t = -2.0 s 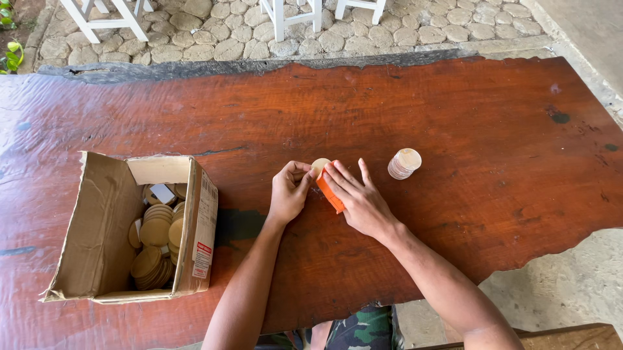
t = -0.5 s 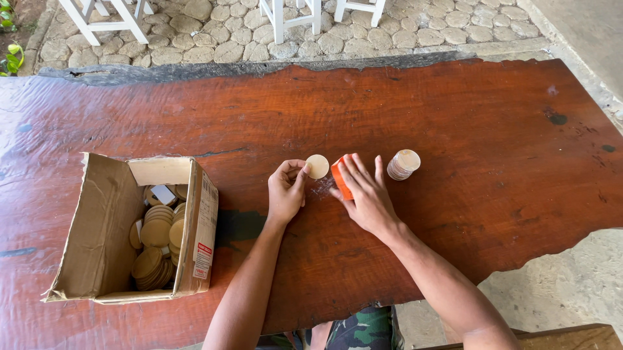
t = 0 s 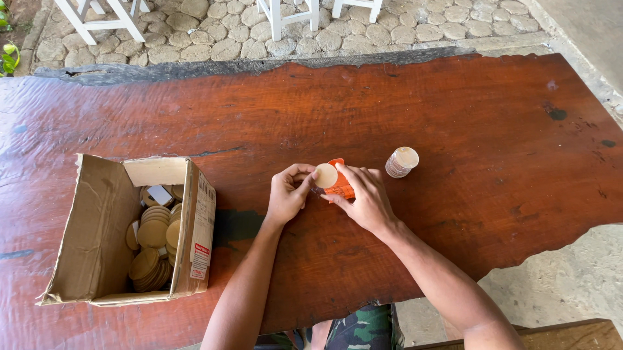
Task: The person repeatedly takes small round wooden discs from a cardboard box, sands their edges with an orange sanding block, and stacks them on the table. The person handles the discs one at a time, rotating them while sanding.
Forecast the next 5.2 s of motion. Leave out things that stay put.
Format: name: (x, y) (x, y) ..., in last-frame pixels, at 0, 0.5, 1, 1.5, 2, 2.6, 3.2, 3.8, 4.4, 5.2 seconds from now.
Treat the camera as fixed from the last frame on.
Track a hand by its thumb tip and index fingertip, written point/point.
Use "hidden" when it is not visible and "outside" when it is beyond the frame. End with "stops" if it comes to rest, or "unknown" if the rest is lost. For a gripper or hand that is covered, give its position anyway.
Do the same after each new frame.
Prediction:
orange sandpaper: (338, 183) (335, 182) (335, 182) (335, 182) (337, 183) (331, 175) (340, 171) (341, 176) (348, 180) (357, 178)
round wooden disc: (325, 176) (340, 181) (411, 157) (406, 161) (414, 155) stops
round wooden disc: hidden hidden hidden hidden hidden hidden hidden hidden (162, 227) (315, 199)
left hand: (317, 174)/(316, 172) (313, 168)/(317, 166) (317, 171)/(320, 170) (321, 172)/(321, 169) (315, 168)/(319, 169) (298, 190)/(302, 173) (135, 238)/(146, 224) (165, 233)/(175, 223) (149, 231)/(159, 229) (308, 202)/(311, 199)
right hand: (325, 199)/(337, 164) (332, 193)/(342, 165) (402, 163)/(428, 148) (400, 165)/(423, 153) (345, 204)/(354, 169) (322, 205)/(318, 188) (335, 196)/(329, 183) (332, 194)/(326, 183) (334, 198)/(333, 185) (353, 185)/(359, 184)

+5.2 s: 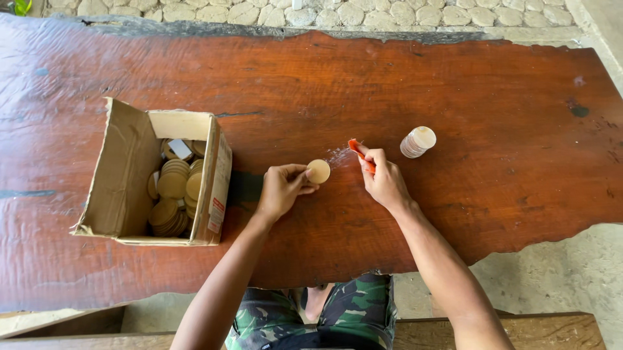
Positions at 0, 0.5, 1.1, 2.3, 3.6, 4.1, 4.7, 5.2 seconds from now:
orange sandpaper: (361, 156) (355, 153) (347, 160) (340, 167) (337, 172) (349, 158) (339, 169) (349, 158)
round wooden disc: (317, 171) (341, 145) stops
left hand: (310, 173)/(313, 171) (336, 145)/(337, 146) (334, 143)/(335, 147) stops
right hand: (357, 160)/(362, 159) (357, 170)/(348, 144) (360, 171)/(338, 148) (356, 176)/(334, 159) (352, 178)/(328, 165) (362, 169)/(343, 148) (352, 176)/(333, 165) (358, 172)/(342, 148)

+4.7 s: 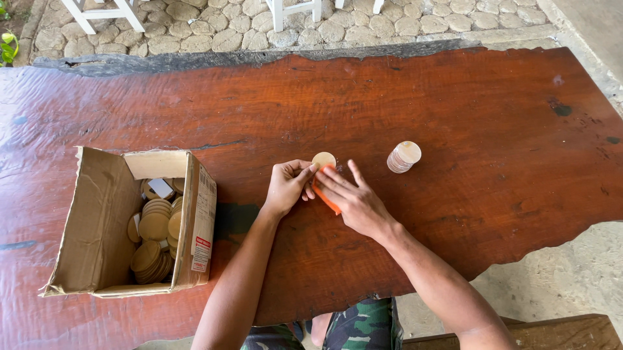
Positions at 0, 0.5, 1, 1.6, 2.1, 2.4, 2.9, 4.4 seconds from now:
orange sandpaper: (326, 192) (335, 180) (325, 195) (329, 187) (328, 190) (326, 194) (336, 179) (327, 195)
right hand: (340, 198)/(319, 189) (345, 194)/(326, 172) (336, 201)/(315, 189) (340, 199)/(320, 178) (337, 199)/(319, 183) (336, 200)/(319, 192) (344, 198)/(329, 169) (337, 201)/(321, 190)

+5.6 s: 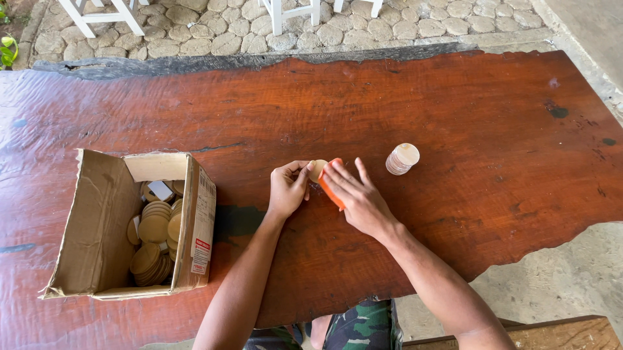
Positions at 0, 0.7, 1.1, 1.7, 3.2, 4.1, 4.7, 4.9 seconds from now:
orange sandpaper: (331, 186) (328, 193) (324, 204) (326, 199) (329, 201) (329, 197) (327, 204) (329, 194)
right hand: (341, 202)/(322, 176) (341, 202)/(318, 185) (337, 209)/(313, 198) (338, 207)/(316, 192) (338, 207)/(317, 194) (340, 209)/(319, 189) (339, 214)/(316, 194) (340, 211)/(319, 186)

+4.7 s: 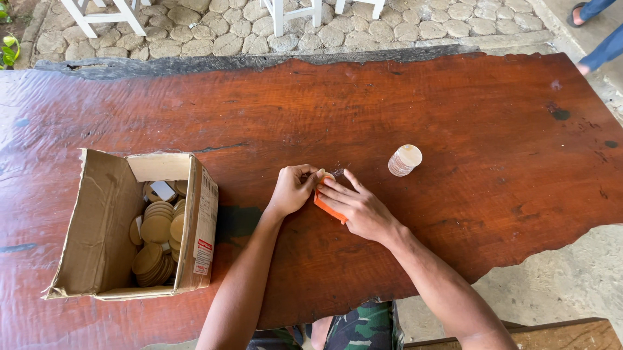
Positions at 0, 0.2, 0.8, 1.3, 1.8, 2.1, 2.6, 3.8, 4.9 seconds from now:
orange sandpaper: (329, 205) (331, 195) (332, 195) (327, 208) (335, 191) (331, 194) (329, 203) (337, 187) (328, 197)
right hand: (341, 215)/(318, 195) (342, 212)/(322, 187) (344, 207)/(323, 187) (336, 217)/(315, 202) (346, 206)/(327, 181) (343, 209)/(323, 186) (338, 213)/(320, 195) (347, 203)/(331, 177) (340, 210)/(319, 186)

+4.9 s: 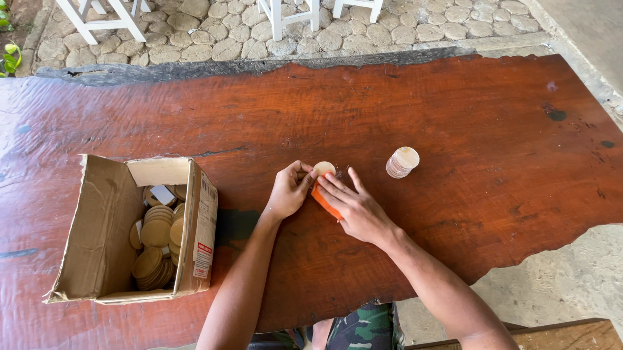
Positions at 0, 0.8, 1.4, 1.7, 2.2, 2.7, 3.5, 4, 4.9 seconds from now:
orange sandpaper: (326, 199) (330, 192) (333, 188) (331, 191) (326, 199) (332, 189) (324, 202) (336, 185) (326, 199)
right hand: (339, 212)/(317, 189) (327, 206)/(321, 180) (327, 203)/(326, 175) (322, 206)/(323, 178) (318, 216)/(314, 186) (323, 204)/(323, 176) (318, 217)/(312, 189) (328, 200)/(328, 172) (319, 214)/(314, 187)

